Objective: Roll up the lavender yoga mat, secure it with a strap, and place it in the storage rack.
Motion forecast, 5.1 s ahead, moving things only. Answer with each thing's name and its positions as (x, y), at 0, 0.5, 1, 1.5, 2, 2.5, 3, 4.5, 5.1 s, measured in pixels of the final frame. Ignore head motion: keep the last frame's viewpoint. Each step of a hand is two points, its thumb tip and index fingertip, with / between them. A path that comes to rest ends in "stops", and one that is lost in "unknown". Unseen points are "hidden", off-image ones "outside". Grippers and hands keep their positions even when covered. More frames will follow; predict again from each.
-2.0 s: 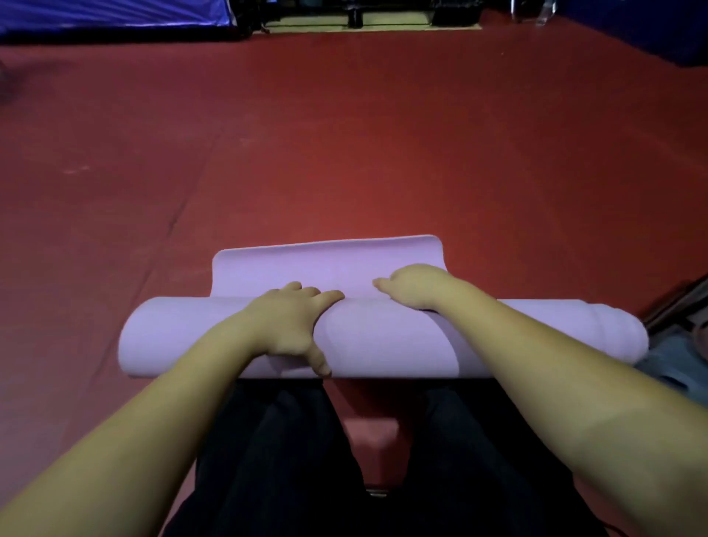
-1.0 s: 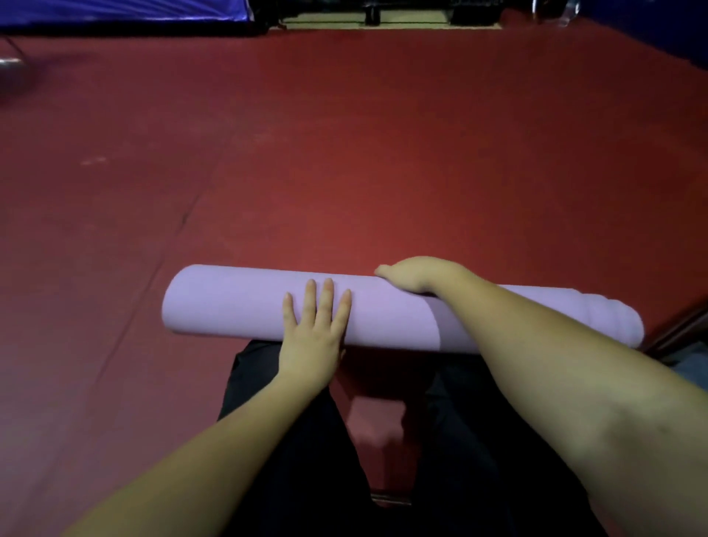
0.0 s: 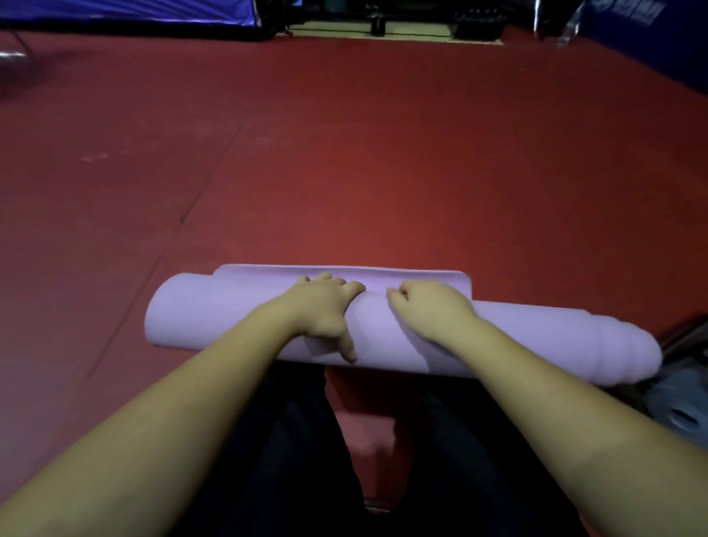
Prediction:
lavender yoga mat: (393, 330) (397, 320) (400, 312) (395, 341) (382, 324) (388, 313) (385, 302) (392, 263) (393, 264)
left hand: (355, 356)/(362, 295) (362, 330)/(351, 286) (339, 356)/(345, 294) (341, 389)/(343, 315) (353, 346)/(358, 281) (339, 354)/(359, 354) (329, 308)/(341, 297) (350, 207)/(375, 225) (386, 115)/(390, 149)
right hand: (392, 288)/(406, 302) (391, 279)/(405, 288) (391, 265)/(407, 279) (384, 287)/(399, 300) (388, 285)/(400, 296) (375, 269)/(396, 276) (370, 269)/(376, 282) (443, 176)/(415, 192) (455, 149)/(431, 164)

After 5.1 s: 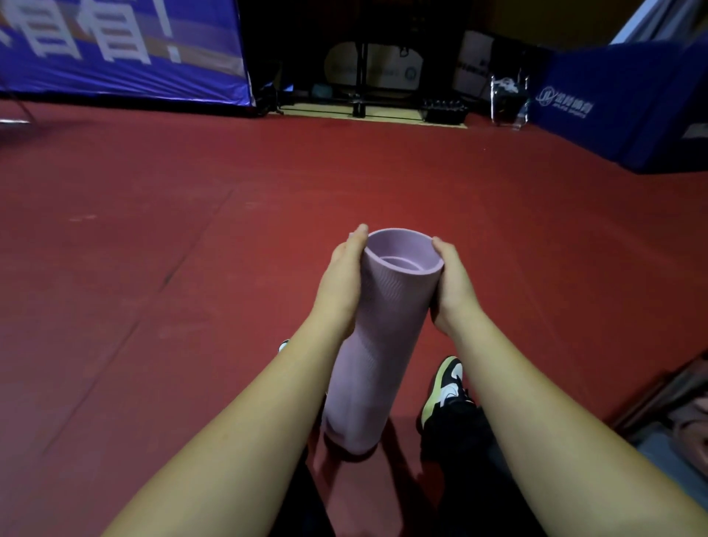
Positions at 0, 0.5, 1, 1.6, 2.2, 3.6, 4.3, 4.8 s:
lavender yoga mat: (376, 341) (378, 353) (376, 362) (372, 372) (376, 368) (431, 380) (578, 461) (574, 484)
left hand: (367, 221)/(371, 239) (353, 251)/(376, 269) (360, 284)/(369, 287) (351, 293)/(361, 297) (356, 282)/(364, 291) (475, 379)/(472, 311) (630, 480)/(645, 465) (632, 516)/(664, 514)
right hand: (427, 240)/(407, 252) (421, 269)/(406, 272) (404, 294)/(402, 288) (406, 299)/(396, 304) (413, 293)/(401, 300) (486, 324)/(492, 324) outside outside

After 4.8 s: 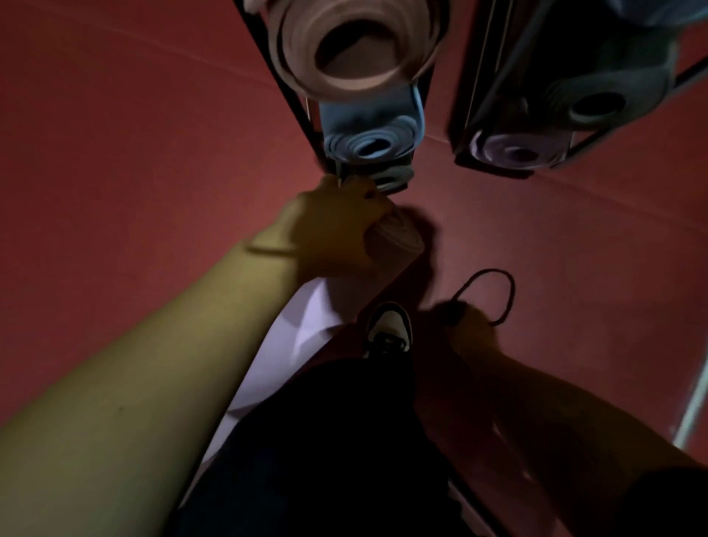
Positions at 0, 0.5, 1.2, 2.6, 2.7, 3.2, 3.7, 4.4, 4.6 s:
lavender yoga mat: (315, 316) (176, 398) outside outside outside outside outside outside outside
black elastic strap: (485, 295) (392, 267) hidden hidden hidden hidden hidden hidden outside
left hand: (378, 261)/(396, 201) (256, 342)/(256, 244) outside outside unknown
right hand: (445, 318)/(447, 311) (385, 271)/(387, 271) unknown

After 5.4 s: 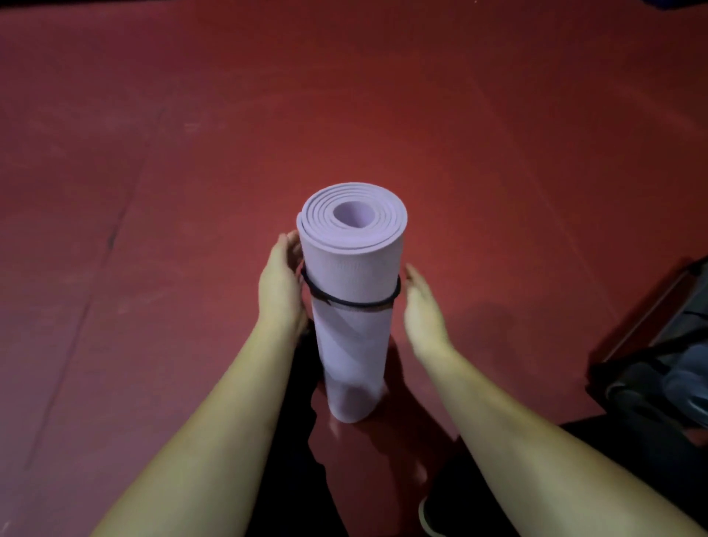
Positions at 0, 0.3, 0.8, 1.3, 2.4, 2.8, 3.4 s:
lavender yoga mat: (353, 304) (362, 302) (368, 298) (384, 285) (565, 222) outside outside
black elastic strap: (352, 301) (362, 310) (368, 321) (379, 317) (606, 137) outside outside
left hand: (296, 240)/(314, 241) (323, 255)/(343, 269) (327, 233)/(349, 258) (341, 242)/(365, 259) (564, 217)/(516, 240) outside outside
right hand: (411, 280)/(405, 264) (411, 260)/(388, 266) (411, 260)/(396, 268) (422, 267)/(397, 269) (593, 247)/(558, 255) outside outside

